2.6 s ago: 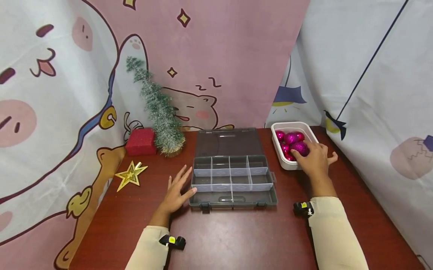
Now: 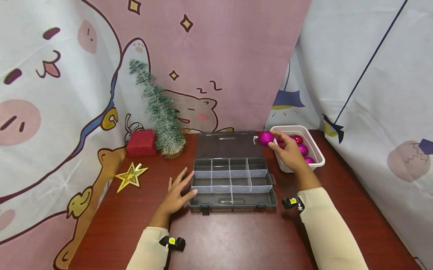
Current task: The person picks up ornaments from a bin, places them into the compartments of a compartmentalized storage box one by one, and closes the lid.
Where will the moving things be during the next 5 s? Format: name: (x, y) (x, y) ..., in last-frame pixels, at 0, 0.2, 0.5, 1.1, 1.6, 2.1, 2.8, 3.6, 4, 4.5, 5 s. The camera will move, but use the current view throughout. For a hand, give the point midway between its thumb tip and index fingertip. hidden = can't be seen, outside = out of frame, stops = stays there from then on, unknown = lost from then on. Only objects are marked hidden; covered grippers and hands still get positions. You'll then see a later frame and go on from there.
magenta glitter ball ornament: (266, 138) (257, 138) (246, 138) (228, 142) (214, 149) (206, 157) (204, 162) (203, 167) stops
right hand: (275, 137) (266, 137) (255, 137) (236, 140) (221, 148) (212, 154) (209, 160) (208, 162) (212, 159) (226, 151) (243, 147)

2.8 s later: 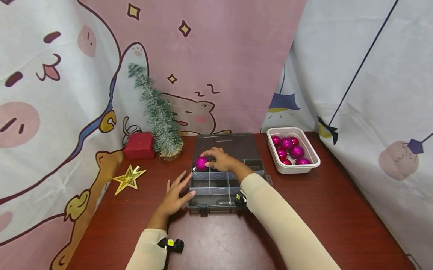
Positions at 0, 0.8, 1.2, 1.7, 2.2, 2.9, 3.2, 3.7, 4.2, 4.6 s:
right hand: (207, 161) (206, 164) (209, 160) (224, 152) (240, 148) (265, 144) (276, 141) (288, 140) (291, 140) (292, 141)

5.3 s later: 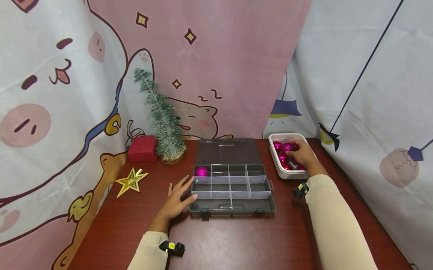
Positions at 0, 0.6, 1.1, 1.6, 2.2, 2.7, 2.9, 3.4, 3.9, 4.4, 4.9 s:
magenta glitter ball ornament: (288, 148) (286, 143) (283, 140) (274, 139) (262, 143) (251, 147) (247, 148) (237, 151) (229, 158) (223, 164) (221, 168)
right hand: (294, 147) (292, 142) (289, 138) (282, 137) (269, 139) (255, 146) (251, 147) (241, 150) (233, 157) (228, 164) (225, 167)

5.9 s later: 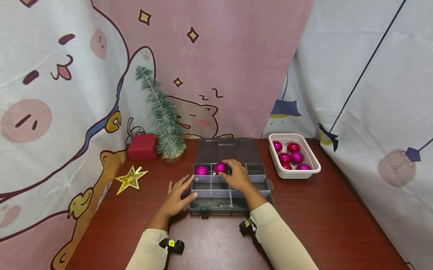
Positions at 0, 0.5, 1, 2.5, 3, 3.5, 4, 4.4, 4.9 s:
right hand: (225, 168) (226, 168) (229, 165) (283, 148) (295, 145) (300, 146) (300, 151) (299, 153) (299, 156)

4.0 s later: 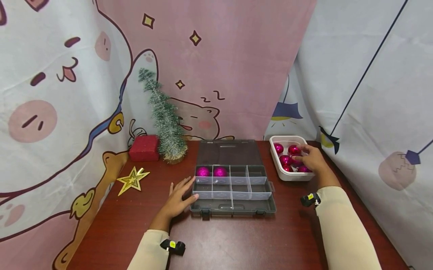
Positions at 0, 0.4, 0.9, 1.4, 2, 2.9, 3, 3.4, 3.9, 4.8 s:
magenta glitter ball ornament: (297, 160) (297, 160) (297, 160) (297, 161) (297, 160) (299, 154) (299, 153) (296, 151) (286, 148) (264, 154)
right hand: (301, 153) (300, 156) (300, 158) (299, 160) (300, 160) (304, 152) (304, 151) (302, 149) (293, 147) (267, 153)

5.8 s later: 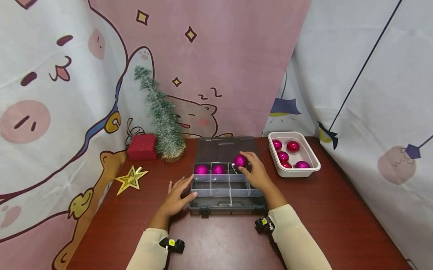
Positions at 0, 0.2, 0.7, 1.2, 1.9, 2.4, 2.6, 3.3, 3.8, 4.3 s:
magenta glitter ball ornament: (241, 161) (239, 164) (238, 167) (238, 167) stops
right hand: (244, 161) (243, 164) (242, 166) (242, 167) (245, 162) (262, 154) (272, 151) (294, 149) (303, 149) (302, 156)

